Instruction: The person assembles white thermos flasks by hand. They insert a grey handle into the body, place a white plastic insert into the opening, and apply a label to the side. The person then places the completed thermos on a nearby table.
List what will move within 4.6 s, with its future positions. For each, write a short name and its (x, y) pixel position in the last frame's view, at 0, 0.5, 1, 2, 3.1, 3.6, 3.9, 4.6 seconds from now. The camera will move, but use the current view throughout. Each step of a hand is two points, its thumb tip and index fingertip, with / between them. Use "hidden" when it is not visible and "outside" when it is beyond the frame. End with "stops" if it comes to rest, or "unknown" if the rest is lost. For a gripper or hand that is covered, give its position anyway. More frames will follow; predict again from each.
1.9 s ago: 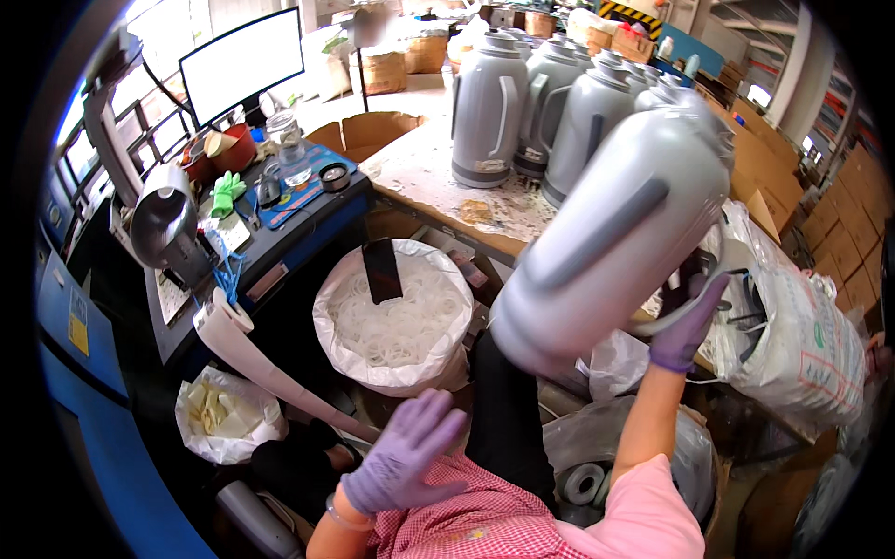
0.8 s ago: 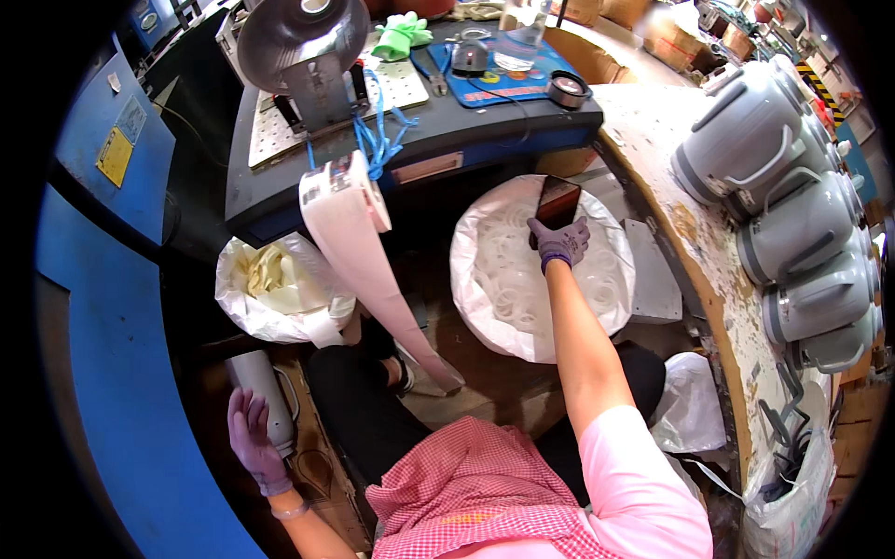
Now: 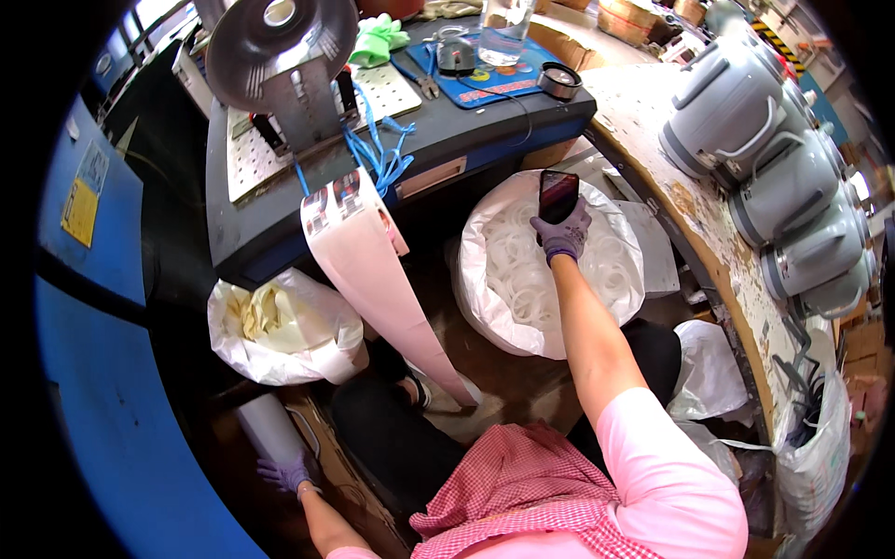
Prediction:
white thermos body: (277, 436) (282, 462) (385, 430) (596, 469) (458, 428) (467, 368) (444, 382) (452, 371)
clear plastic bag of grey parts: (706, 454) (706, 454) (706, 454) (706, 454) (706, 454) (615, 513) (609, 495) (670, 474)
left hand: (299, 450)/(256, 459) (297, 468)/(278, 479) (406, 523)/(358, 534) (641, 472)/(648, 414) (496, 456)/(436, 329) (507, 374)/(458, 275) (493, 396)/(435, 299) (416, 411)/(375, 325)
right hand: (534, 221)/(584, 195) (549, 220)/(580, 207) (560, 386)/(507, 390) (650, 506)/(664, 467) (690, 407)/(683, 397) outside (597, 549)/outside (730, 525)/(728, 515)

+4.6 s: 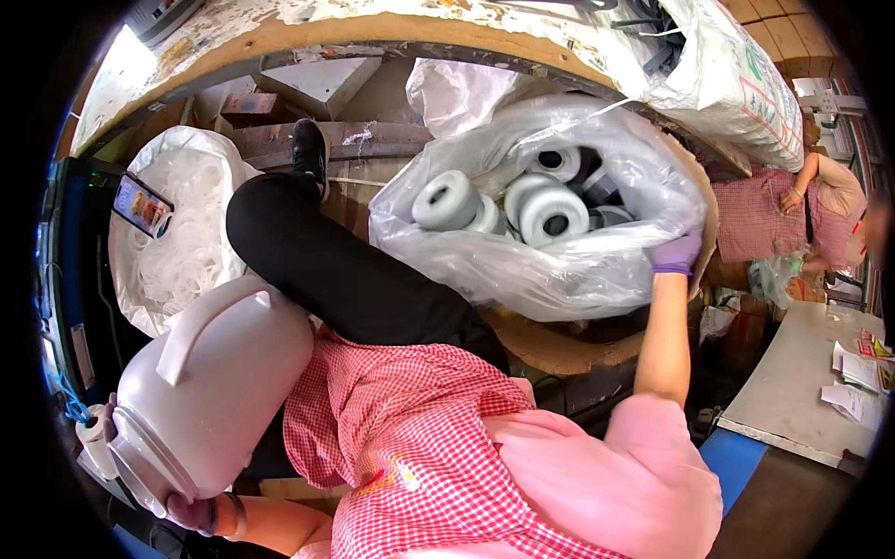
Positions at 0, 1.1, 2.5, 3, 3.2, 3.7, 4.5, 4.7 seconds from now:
white thermos body: (210, 391) (196, 440) (220, 439) (221, 444) (219, 445) (213, 453) (202, 371) (231, 345)
clear plastic bag of grey parts: (538, 210) (507, 223) (415, 397) stops
white plastic ring insert: hidden hidden (182, 401) (245, 429) (251, 425) (238, 440) hidden hidden
left hand: (167, 492)/(142, 459) (199, 552)/(147, 506) (264, 428)/(191, 436) (266, 418)/(199, 435) (274, 424)/(204, 435) (266, 428)/(195, 440) (293, 435)/(229, 460) (321, 408)/(262, 422)
right hand: (679, 214)/(666, 202) (482, 287)/(478, 279) (232, 421)/(199, 428) (255, 423)/(249, 426) (264, 420)/(260, 423) (256, 438)/(248, 445) (72, 288)/(56, 281) (112, 406)/(88, 431)

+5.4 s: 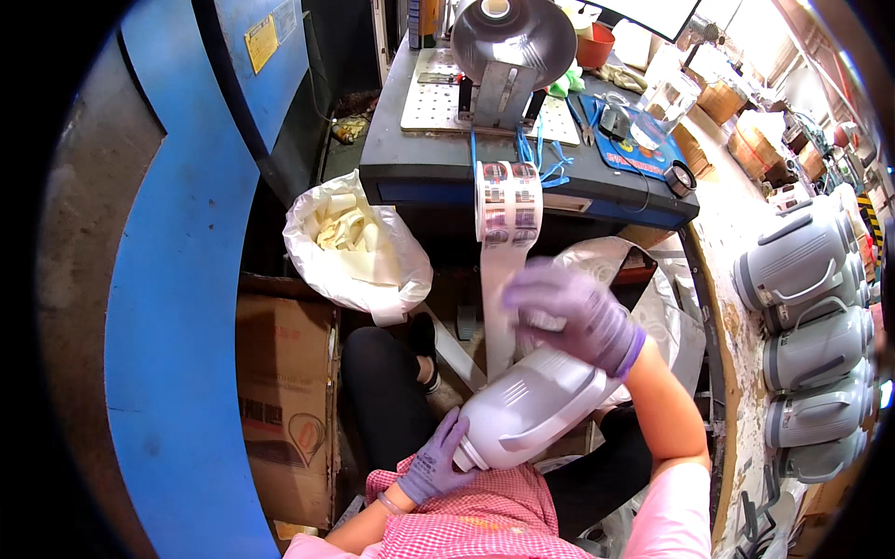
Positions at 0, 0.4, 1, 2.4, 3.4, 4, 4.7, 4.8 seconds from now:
white thermos body: (538, 402) (540, 403) (525, 396) (503, 396) (549, 431) (647, 38) (525, 32) (527, 33)
white thermos body: (513, 39) (513, 39) (513, 39) (513, 39) (513, 39) outside (328, 244) (322, 245)
small printed label: hidden (491, 229) (630, 376) (596, 361) hidden hidden hidden hidden
left hand: (480, 472)/(467, 415) (482, 476)/(466, 413) (483, 474)/(464, 418) (473, 471)/(453, 415) (344, 244)/(402, 224) (412, 48)/(418, 57) (425, 355)/(405, 328) (430, 362)/(408, 330)
right hand: (526, 327)/(514, 300) (507, 227)/(504, 218) (646, 398)/(642, 400) (615, 378)/(614, 379) (666, 444)/(673, 426) (684, 99)/(659, 112) (566, 64)/(593, 31) (573, 57)/(610, 27)

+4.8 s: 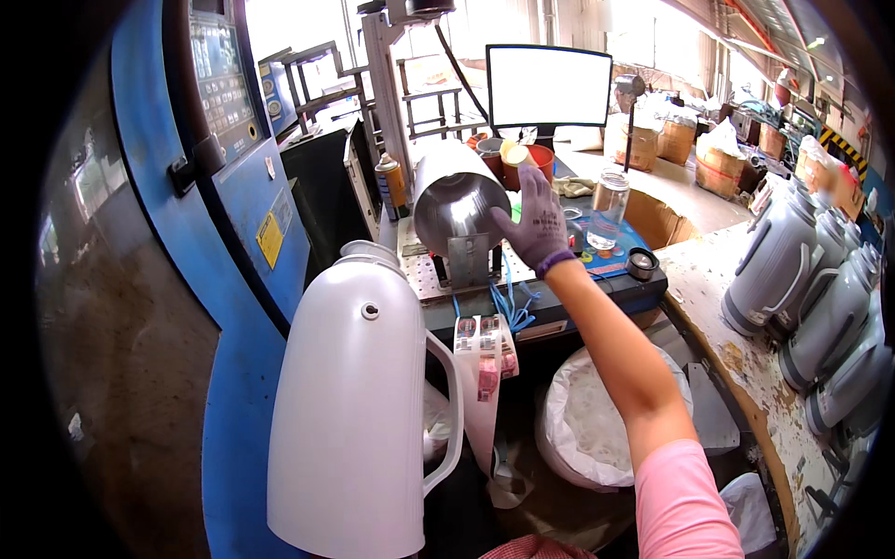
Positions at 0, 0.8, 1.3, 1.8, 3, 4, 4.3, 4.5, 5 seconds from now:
white thermos body: (350, 408) (579, 549) (627, 548) (598, 552) outside outside outside outside outside
grey U-shaped handle: hidden hidden hidden hidden (661, 488) (678, 476) (645, 490) (614, 498) (708, 494)
left hand: (459, 485)/(435, 464) (552, 497)/(563, 438) (579, 554)/(591, 483) outside/(555, 523) outside outside outside outside outside
right hand: (502, 211)/(523, 168) (712, 519)/(730, 492) (828, 489)/(818, 498) unknown

